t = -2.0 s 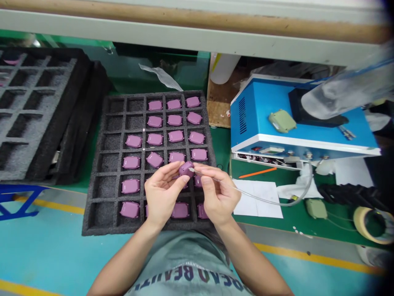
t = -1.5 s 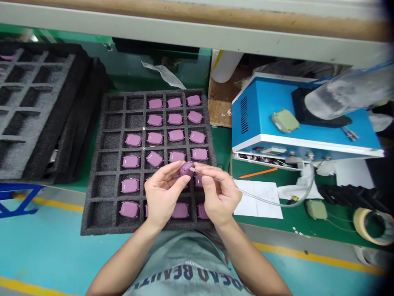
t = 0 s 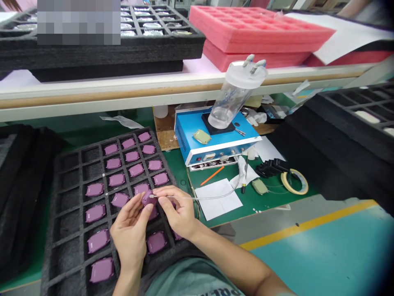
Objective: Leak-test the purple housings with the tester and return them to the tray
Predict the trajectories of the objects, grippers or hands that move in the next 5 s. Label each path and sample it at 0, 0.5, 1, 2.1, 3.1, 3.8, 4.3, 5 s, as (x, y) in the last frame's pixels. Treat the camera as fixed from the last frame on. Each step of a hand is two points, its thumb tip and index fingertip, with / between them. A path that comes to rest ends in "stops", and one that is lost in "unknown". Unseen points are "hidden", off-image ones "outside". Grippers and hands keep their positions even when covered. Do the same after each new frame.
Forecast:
purple housing: (149, 198) (149, 199) (148, 199) (94, 180) (95, 173) stops
purple housing: hidden hidden hidden hidden outside (151, 198) stops
clear test tube with nozzle: (154, 196) (154, 197) (154, 197) (154, 206) (156, 208) (156, 197) stops
left hand: (151, 203)/(139, 195) (151, 203)/(139, 195) (151, 203)/(139, 194) (101, 171)/(103, 171) outside (156, 205)/(152, 193) stops
right hand: (161, 199)/(155, 198) (160, 198)/(155, 197) (160, 198)/(154, 197) (163, 208)/(162, 205) (164, 207)/(163, 204) (166, 203)/(160, 201) stops

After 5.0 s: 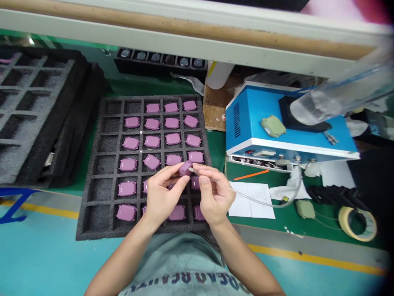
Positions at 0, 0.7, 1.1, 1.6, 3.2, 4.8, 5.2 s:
purple housing: (186, 169) (186, 164) (186, 164) (185, 164) (130, 116) hidden hidden
clear test tube with nozzle: (193, 170) (194, 165) (195, 165) (196, 165) (190, 180) (187, 161) (185, 163)
left hand: (189, 177)/(187, 163) (188, 172)/(181, 159) (188, 171)/(180, 159) (188, 171)/(180, 159) (128, 118)/(137, 113) (139, 99)/(137, 82) (139, 99)/(133, 81)
right hand: (202, 177)/(198, 174) (201, 171)/(195, 168) (202, 171)/(196, 167) (203, 171)/(196, 167) (201, 186)/(198, 180) (191, 160)/(185, 159) (190, 161)/(184, 159)

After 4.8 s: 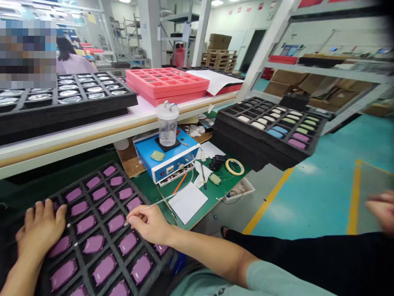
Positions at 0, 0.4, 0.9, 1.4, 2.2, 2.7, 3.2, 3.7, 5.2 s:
clear test tube with nozzle: (127, 223) (126, 226) (125, 227) (119, 234) (125, 231) (129, 244) (142, 226) (133, 212) (146, 216)
black foam grid tray: (86, 248) (86, 248) (86, 248) (86, 248) (86, 248) (91, 265) (95, 270) (87, 269) (111, 250)
left hand: (61, 204)/(55, 191) (61, 205)/(51, 192) (59, 206)/(53, 197) (58, 216)/(55, 207) (48, 230)/(38, 217) outside outside outside outside/(59, 292)
right hand: (128, 219)/(125, 222) (128, 221)/(124, 223) (127, 222)/(124, 224) (118, 230)/(124, 228) (125, 229)/(128, 229) (132, 240)/(129, 242) (146, 224)/(143, 225) (137, 212)/(133, 214) (149, 212)/(149, 212)

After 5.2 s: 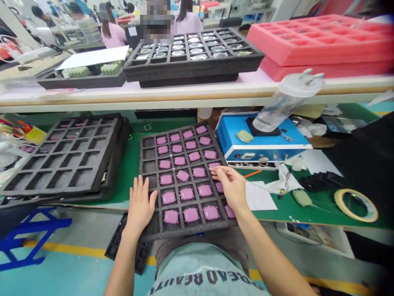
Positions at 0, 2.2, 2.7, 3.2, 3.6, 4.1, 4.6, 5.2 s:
purple housing: hidden hidden (202, 174) (200, 174) (207, 172) (203, 172) (200, 180) (216, 176)
clear test tube with nozzle: (212, 171) (200, 174) (226, 176) (219, 173) (223, 164) (216, 161) (219, 170) (224, 172)
right hand: (217, 169)/(214, 170) (202, 172)/(198, 172) (239, 176)/(233, 175) (228, 171)/(222, 171) (231, 159)/(221, 161) (222, 155)/(217, 160) (228, 171)/(222, 170) (231, 175)/(227, 172)

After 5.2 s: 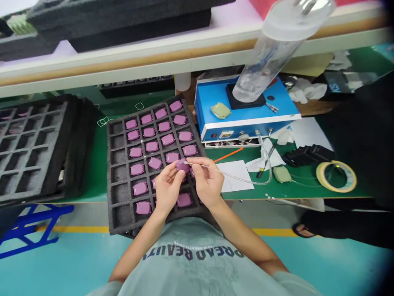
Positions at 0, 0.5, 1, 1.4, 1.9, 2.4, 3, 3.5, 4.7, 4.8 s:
right hand: (195, 165)/(191, 162) (194, 164)/(191, 162) (195, 164)/(191, 162) (194, 164)/(191, 162) (194, 163)/(191, 162) (194, 163)/(191, 162) (194, 163)/(191, 162) (194, 163)/(191, 162) (192, 158)/(187, 157) (192, 157)/(187, 156)

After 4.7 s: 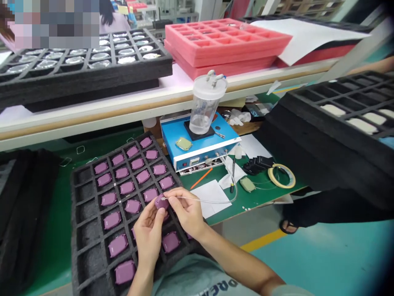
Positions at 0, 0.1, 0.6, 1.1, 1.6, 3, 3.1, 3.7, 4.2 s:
purple housing: (161, 203) (161, 202) (161, 202) (162, 202) (161, 202) (160, 209) (156, 204) outside outside
clear test tube with nozzle: (165, 198) (166, 198) (166, 198) (167, 197) (166, 197) (168, 204) (172, 201) (173, 213) (171, 215)
left hand: (163, 207)/(158, 198) (163, 207)/(157, 198) (163, 206)/(157, 198) (163, 206)/(157, 197) (163, 206)/(157, 198) (165, 210)/(157, 200) (160, 213)/(152, 201) outside/(96, 275) outside
right hand: (171, 197)/(167, 198) (171, 197)/(166, 197) (171, 196)/(165, 197) (171, 195)/(166, 197) (171, 196)/(166, 198) (178, 203)/(173, 203) (180, 205)/(177, 204) (180, 212)/(179, 207) (177, 214)/(177, 210)

